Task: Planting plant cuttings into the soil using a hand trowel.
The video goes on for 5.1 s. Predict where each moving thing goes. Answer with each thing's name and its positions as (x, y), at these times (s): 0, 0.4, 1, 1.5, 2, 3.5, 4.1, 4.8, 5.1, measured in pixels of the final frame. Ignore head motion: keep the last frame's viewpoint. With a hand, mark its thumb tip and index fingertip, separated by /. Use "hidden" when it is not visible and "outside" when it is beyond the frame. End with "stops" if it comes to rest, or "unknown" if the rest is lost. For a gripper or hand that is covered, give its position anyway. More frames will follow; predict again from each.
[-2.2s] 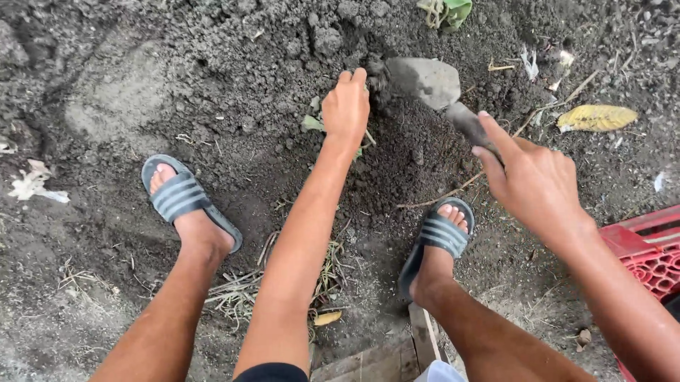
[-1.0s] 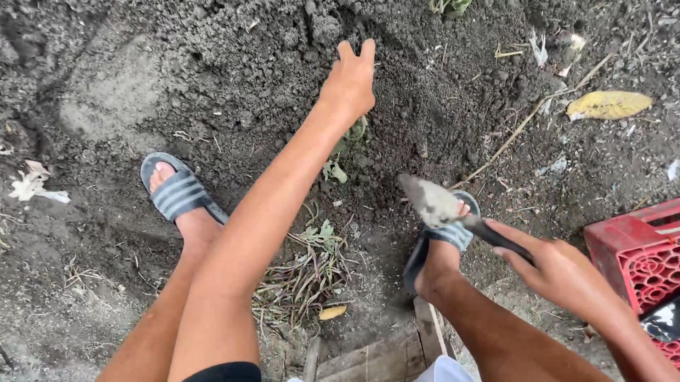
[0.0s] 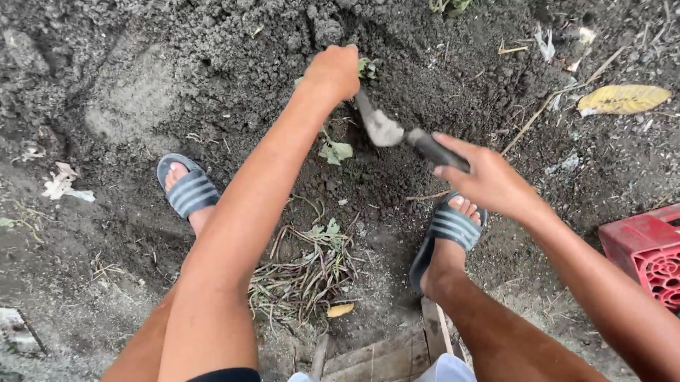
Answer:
metal hand trowel: (395, 132) (379, 140) (402, 148) (400, 118) (413, 106) (442, 237) (316, 342) (343, 265) (322, 279)
wilted leafy green cutting: (338, 133) (342, 117) (343, 134) (343, 135) (346, 134) (350, 119) stops
left hand: (348, 81)/(350, 76) (332, 82)/(339, 79) (336, 86)/(347, 72) (335, 83)/(347, 78) (338, 80)/(348, 77) (284, 236)/(265, 225) (321, 264)/(316, 259) (303, 237)/(294, 234) (256, 259)/(261, 249)
right hand: (441, 173)/(434, 137) (415, 171)/(407, 140) (449, 198)/(421, 160) (420, 163)/(422, 131) (434, 167)/(438, 133) (530, 300)/(513, 230) outside/(351, 341) (376, 297)/(374, 261) (361, 306)/(352, 264)

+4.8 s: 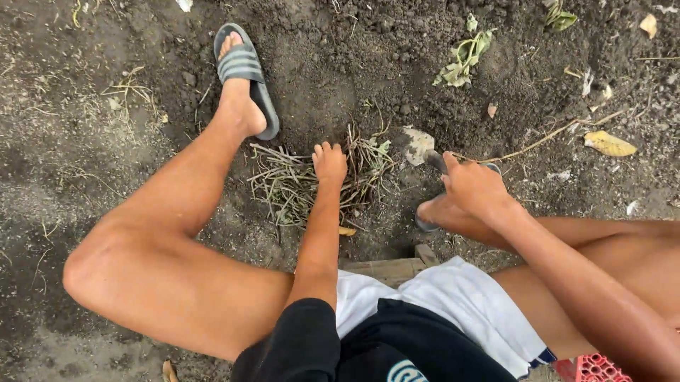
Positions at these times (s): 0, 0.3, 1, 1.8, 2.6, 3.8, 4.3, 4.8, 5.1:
metal hand trowel: (425, 151) (428, 136) (412, 79) (397, 92) (425, 50) (422, 71) (422, 52) (451, 25) (432, 61)
thin brown stem cuttings: hidden (329, 121) (321, 57) (334, 46) (342, 54) (356, 53) (368, 59) (392, 65) (393, 63)
left hand: (343, 157)/(335, 151) (328, 134)/(327, 133) (332, 65)/(335, 69) (333, 45)/(341, 31) (348, 59)/(342, 41) (367, 54)/(362, 56) (375, 60)/(375, 58) (396, 60)/(395, 56) (396, 63)/(397, 59)
right hand: (446, 179)/(448, 158) (461, 158)/(456, 134) (412, 115)/(422, 92) (407, 125)/(410, 103) (448, 77)/(433, 60) (440, 108)/(432, 88) (437, 95)/(423, 76) (466, 83)/(458, 50) (443, 109)/(443, 82)

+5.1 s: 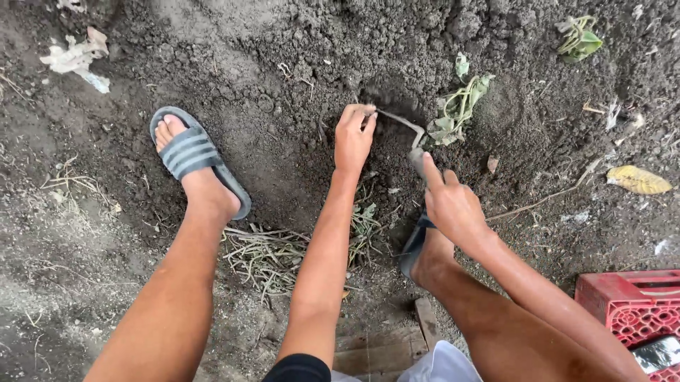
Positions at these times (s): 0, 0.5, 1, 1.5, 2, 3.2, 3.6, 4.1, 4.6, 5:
metal hand trowel: (412, 129) (399, 93) (412, 94) (412, 123) (414, 126) (429, 140) (418, 103) (409, 145) (410, 139) (403, 155)
left hand: (371, 113)/(371, 108) (370, 119)/(371, 111) (371, 120)/(371, 112) (370, 117)/(368, 114) (369, 127)/(360, 110) (381, 128)/(375, 93) (386, 121)/(369, 84) (384, 155)/(364, 128) (381, 146)/(360, 119) (361, 202)/(340, 176)
right hand: (431, 190)/(428, 155) (436, 156)/(417, 124) (436, 166)/(433, 129) (438, 176)/(438, 148) (441, 176)/(440, 150) (457, 196)/(459, 163) (435, 163)/(436, 133) (435, 198)/(434, 170) (437, 194)/(435, 165) (436, 204)/(433, 175)

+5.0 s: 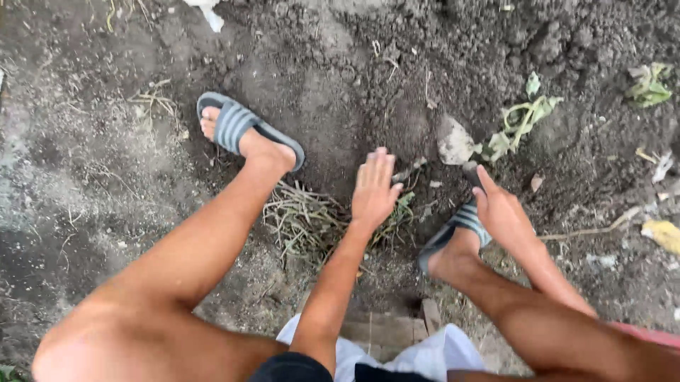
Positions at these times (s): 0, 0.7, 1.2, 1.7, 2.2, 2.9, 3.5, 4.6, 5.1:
metal hand trowel: (458, 147) (452, 177) (412, 179) (402, 192) (355, 177) (404, 150) (374, 163) (375, 197) (416, 191)
pale stem cuttings with a curled shoot: hidden hidden (299, 190) (311, 201) (354, 232) (339, 176) (324, 172) (320, 173) (294, 167)
left hand: (402, 187)/(390, 158) (374, 211)/(364, 197) (313, 212)/(313, 207) (302, 215)/(306, 218) (356, 248)/(363, 241) (257, 216)/(276, 206) (311, 216)/(325, 195) (346, 194)/(348, 180) (315, 175)/(314, 163)
right hand: (478, 197)/(480, 173) (489, 248)/(486, 198) (449, 235)/(441, 191) (439, 242)/(428, 195) (388, 243)/(384, 214) (413, 214)/(427, 204) (392, 220)/(398, 206) (403, 249)/(402, 215) (433, 244)/(430, 207)

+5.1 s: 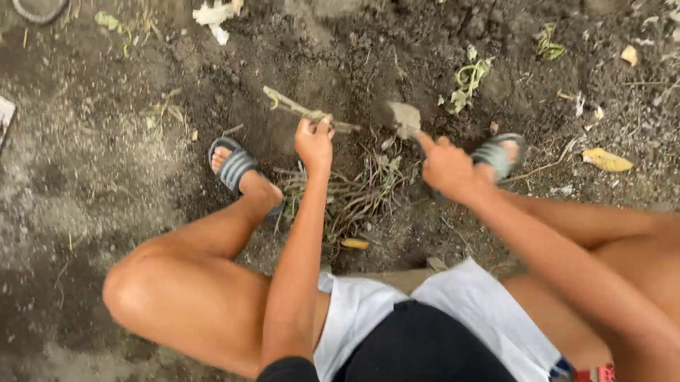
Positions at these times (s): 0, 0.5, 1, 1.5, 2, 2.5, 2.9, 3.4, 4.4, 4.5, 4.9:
metal hand trowel: (407, 121) (368, 101) (357, 98) (357, 79) (356, 76) (364, 71) (348, 91) (366, 84) (353, 86) (354, 96) (357, 73)
pale stem cuttings with a curled shoot: (308, 114) (284, 96) (307, 69) (305, 77) (295, 85) (293, 78) (317, 70) (325, 79) (299, 57) (296, 63) (299, 67)
left hand: (326, 117)/(323, 111) (297, 102)/(298, 98) (315, 75)/(315, 79) (316, 83)/(315, 80) (309, 84)/(307, 84) (303, 81)/(305, 79) (324, 75)/(324, 83) (328, 83)/(330, 91) (312, 58)/(319, 77) (308, 56)/(315, 73) (315, 75)/(318, 89)
right hand: (428, 161)/(420, 134) (375, 128)/(393, 122) (362, 129)/(372, 112) (361, 123)/(363, 101) (362, 112)/(365, 91) (369, 117)/(370, 94) (361, 133)/(353, 108) (369, 125)/(371, 100) (364, 130)/(361, 104) (368, 128)/(364, 106) (367, 122)/(364, 99)

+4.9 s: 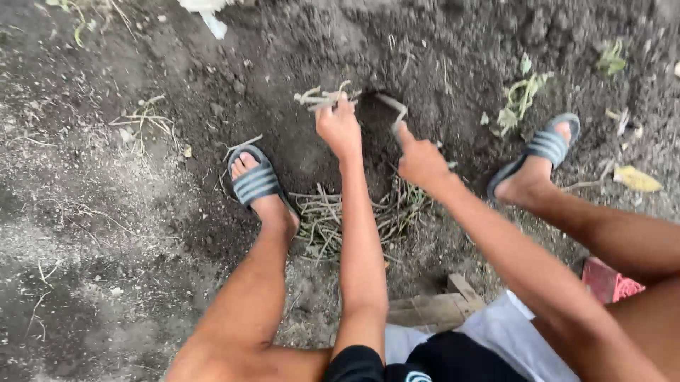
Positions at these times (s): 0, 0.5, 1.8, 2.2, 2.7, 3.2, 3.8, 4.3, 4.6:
metal hand trowel: (397, 110) (407, 157) (421, 129) (402, 130) (429, 159) (434, 47) (422, 106) (423, 93) (399, 52)
pale stem cuttings with a curled shoot: (326, 99) (365, 99) (319, 114) (344, 128) (357, 99) (365, 106) (372, 123) (397, 107) (389, 100)
left hand: (346, 110)/(347, 125) (370, 108)/(366, 116) (336, 110)/(350, 123) (360, 117)/(363, 136) (368, 105)/(367, 110) (371, 108)/(372, 105) (372, 118)/(371, 112) (383, 117)/(380, 108) (377, 111)/(377, 104)
right hand: (408, 170)/(403, 140) (424, 201)/(419, 172) (433, 190)/(426, 152) (411, 177)/(404, 139) (442, 215)/(437, 180) (451, 109)/(445, 63) (444, 160)/(433, 122) (441, 149)/(432, 110) (441, 106)/(412, 73)

